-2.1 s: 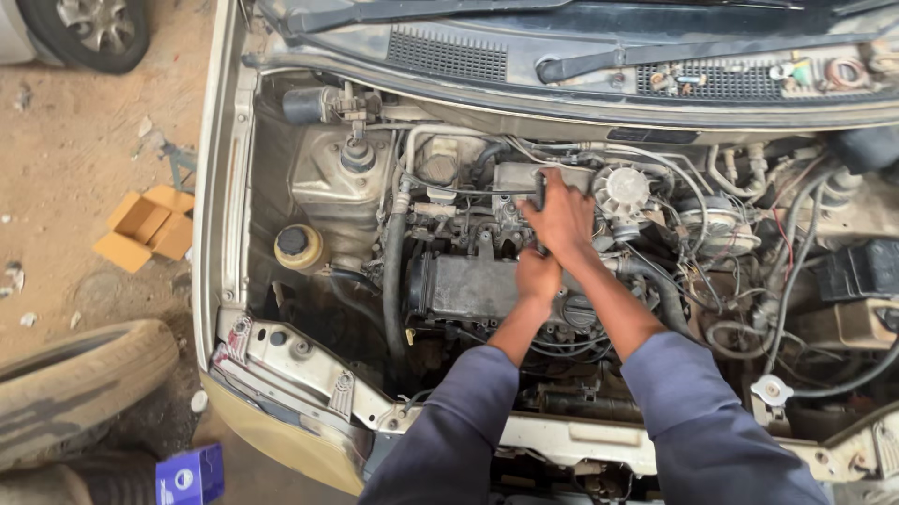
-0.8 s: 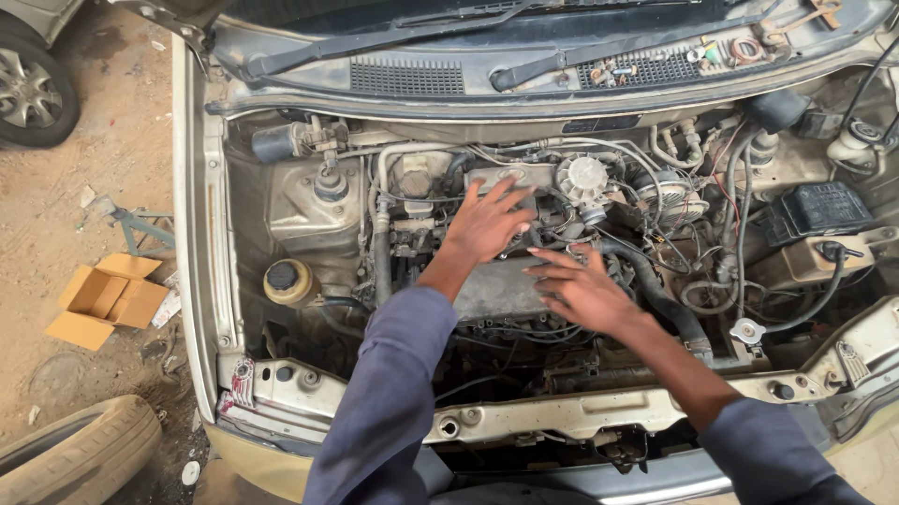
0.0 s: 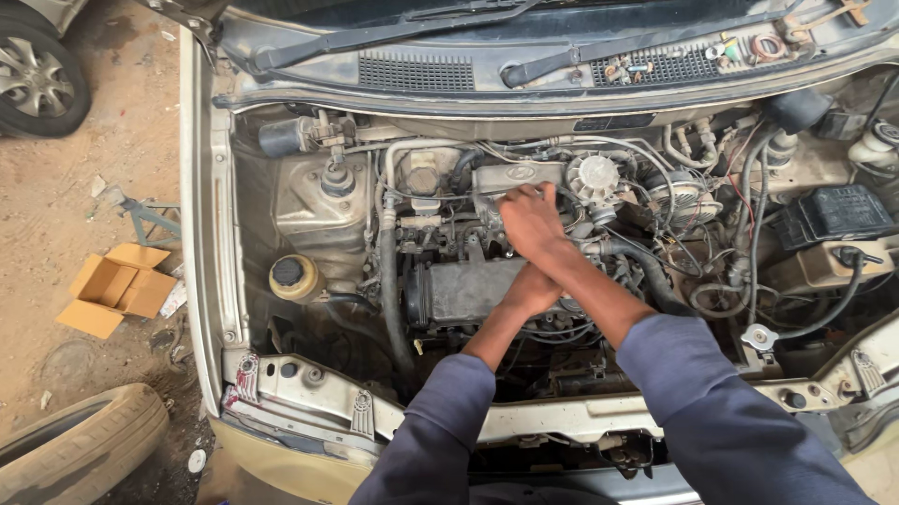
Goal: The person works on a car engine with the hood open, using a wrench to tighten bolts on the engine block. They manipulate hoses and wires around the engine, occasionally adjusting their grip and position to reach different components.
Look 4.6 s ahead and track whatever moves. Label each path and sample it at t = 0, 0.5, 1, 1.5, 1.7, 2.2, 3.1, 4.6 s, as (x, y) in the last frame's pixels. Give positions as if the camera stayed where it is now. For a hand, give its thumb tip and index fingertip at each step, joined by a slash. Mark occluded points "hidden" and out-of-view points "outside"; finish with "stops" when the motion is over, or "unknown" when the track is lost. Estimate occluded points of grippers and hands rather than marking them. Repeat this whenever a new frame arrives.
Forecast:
T-handle socket wrench: (534, 244) (537, 239) (540, 233) (533, 248) (542, 251) (535, 274) (525, 240) (537, 249)
left hand: (573, 276)/(571, 266) (552, 211)/(558, 214) (546, 214)/(539, 212) (519, 264)/(515, 264) (566, 271)/(557, 253) (559, 358)/(568, 348) (506, 220)/(501, 213) (574, 243)/(565, 244)
right hand: (505, 226)/(503, 212) (510, 229)/(505, 225) (541, 295)/(527, 278) (542, 215)/(558, 242) (486, 210)/(527, 239) (479, 261)/(503, 238) (525, 293)/(539, 286) (480, 292)/(490, 261)

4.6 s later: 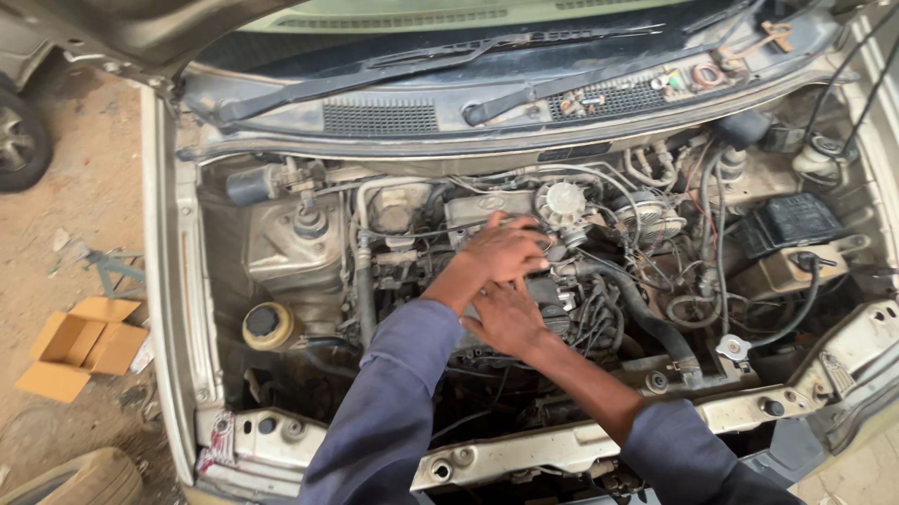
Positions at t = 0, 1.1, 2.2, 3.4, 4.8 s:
left hand: (549, 267)/(541, 268) (549, 407)/(551, 405) (513, 301)/(511, 298) (485, 251)/(481, 246) (498, 253)/(494, 245)
right hand: (462, 322)/(469, 290) (478, 273)/(465, 263) (501, 236)/(511, 237) (499, 332)/(513, 311) (496, 352)/(501, 327)

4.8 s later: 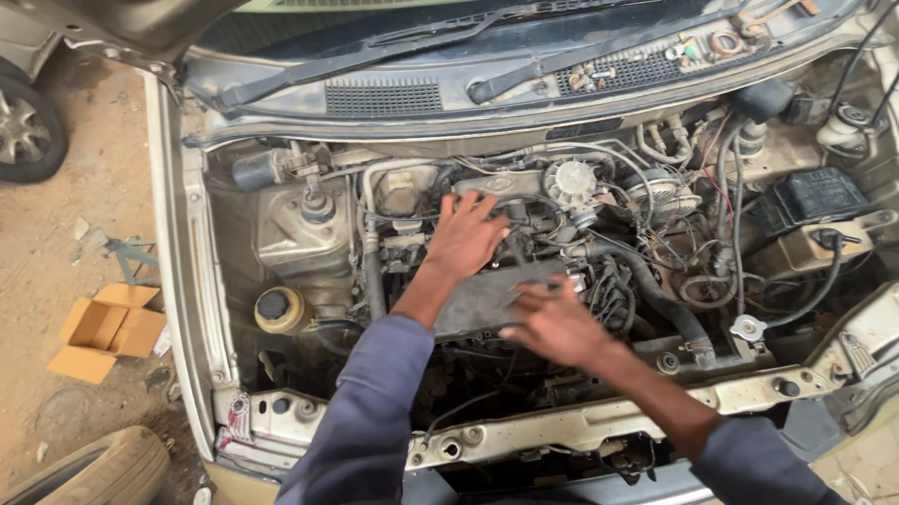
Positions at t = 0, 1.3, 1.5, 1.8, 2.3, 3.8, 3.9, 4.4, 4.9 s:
T-handle socket wrench: (517, 252) (516, 267) (520, 258) (523, 271) hidden (526, 274) (531, 262) (515, 247) (516, 276)
left hand: (507, 235)/(503, 227) (521, 256)/(520, 248) (487, 266)/(488, 258) (562, 316)/(552, 285) (558, 338)/(566, 343) (557, 266)/(549, 262) (539, 251)/(545, 242) (497, 269)/(495, 248) (568, 340)/(576, 318)
right hand: (506, 334)/(511, 310) (493, 341)/(489, 326) (530, 288)/(530, 276) (466, 241)/(474, 225) (475, 339)/(467, 317) (492, 333)/(491, 319) (503, 331)/(505, 320) (531, 234)/(545, 209) (469, 256)/(455, 254)

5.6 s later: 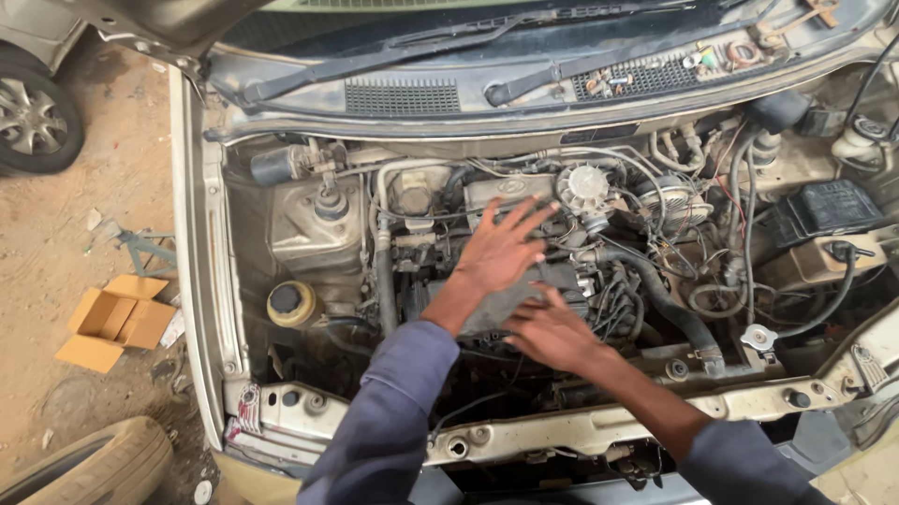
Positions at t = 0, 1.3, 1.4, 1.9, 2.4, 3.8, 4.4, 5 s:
T-handle socket wrench: (535, 274) (525, 285) (522, 277) (525, 286) (527, 278) (518, 280) (520, 258) (519, 284)
left hand: (539, 264)/(536, 257) (527, 277)/(537, 261) (516, 272)/(527, 256) (572, 370)/(574, 347) (567, 280)/(567, 279) (545, 281)/(567, 278) (500, 272)/(494, 270) (521, 313)/(523, 314)
right hand: (510, 345)/(503, 326) (507, 338)/(509, 321) (525, 325)/(527, 307) (506, 263)/(479, 243) (500, 298)/(489, 279) (493, 290)/(481, 274) (559, 289)/(548, 265) (499, 313)/(479, 297)

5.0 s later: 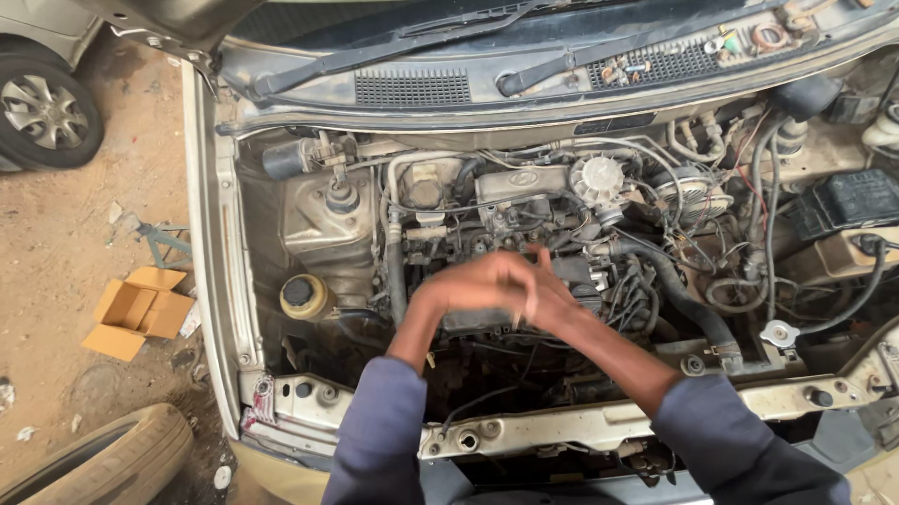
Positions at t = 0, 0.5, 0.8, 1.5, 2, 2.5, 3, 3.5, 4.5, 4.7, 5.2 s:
T-handle socket wrench: (531, 278) (545, 269) (541, 256) (526, 294) (515, 351) (515, 351) (520, 351) (519, 284) (536, 214) (535, 217) (533, 220)
left hand: (532, 307)/(535, 308) (559, 259)/(555, 253) (530, 280)/(520, 277) (529, 299)/(524, 263) (482, 358)/(501, 317) (485, 341)/(484, 313) (463, 329)/(467, 313) (525, 253)/(561, 207) (524, 224)/(517, 212) (525, 227)/(514, 217) (519, 230)/(510, 220)
right hand: (510, 307)/(491, 291) (549, 323)/(535, 310) (553, 261)/(560, 254) (559, 288)/(569, 253) (592, 340)/(553, 302) (575, 336)/(560, 316) (571, 342)/(542, 330) (549, 301)/(545, 309) (559, 215)/(555, 203) stops

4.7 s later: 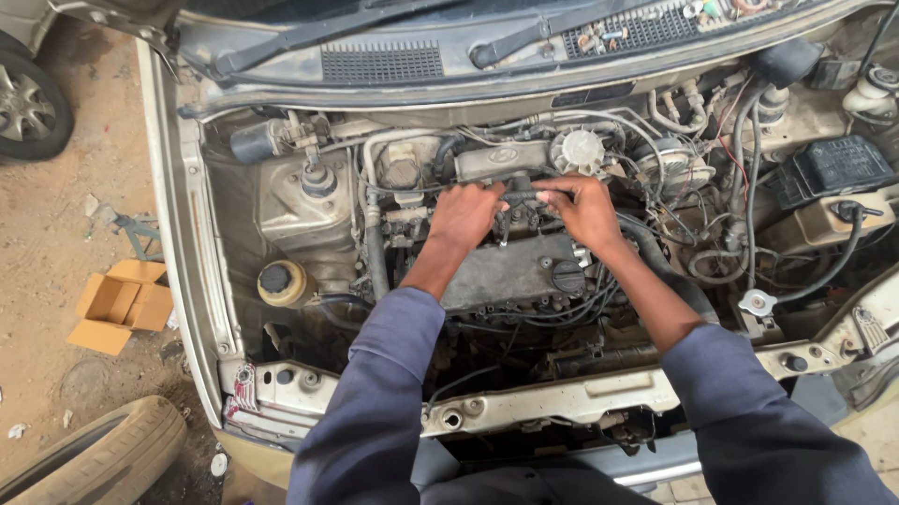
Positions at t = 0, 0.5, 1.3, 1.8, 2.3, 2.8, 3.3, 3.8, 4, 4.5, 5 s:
T-handle socket wrench: (517, 195) (515, 198) (512, 208) (509, 203) (514, 231) (520, 224) (522, 225) (511, 207) (511, 209) (508, 220) (526, 214)
left hand: (507, 206)/(496, 196) (501, 208)/(492, 199) (504, 220)/(492, 212) (500, 221)/(491, 215) (508, 251)/(508, 256) (525, 208)/(527, 205) (526, 245)/(516, 228) (503, 236)/(502, 207) (511, 233)/(501, 219) (500, 214)/(495, 190) (529, 252)/(521, 230)
right hand: (541, 198)/(535, 187) (539, 198)/(533, 185) (536, 207)/(529, 196) (530, 197)/(522, 177) (536, 213)/(500, 188) (522, 257)/(497, 254) (522, 214)/(527, 204) (530, 210)/(512, 205) (536, 214)/(516, 203) (539, 215)/(519, 210) (520, 214)/(526, 179)

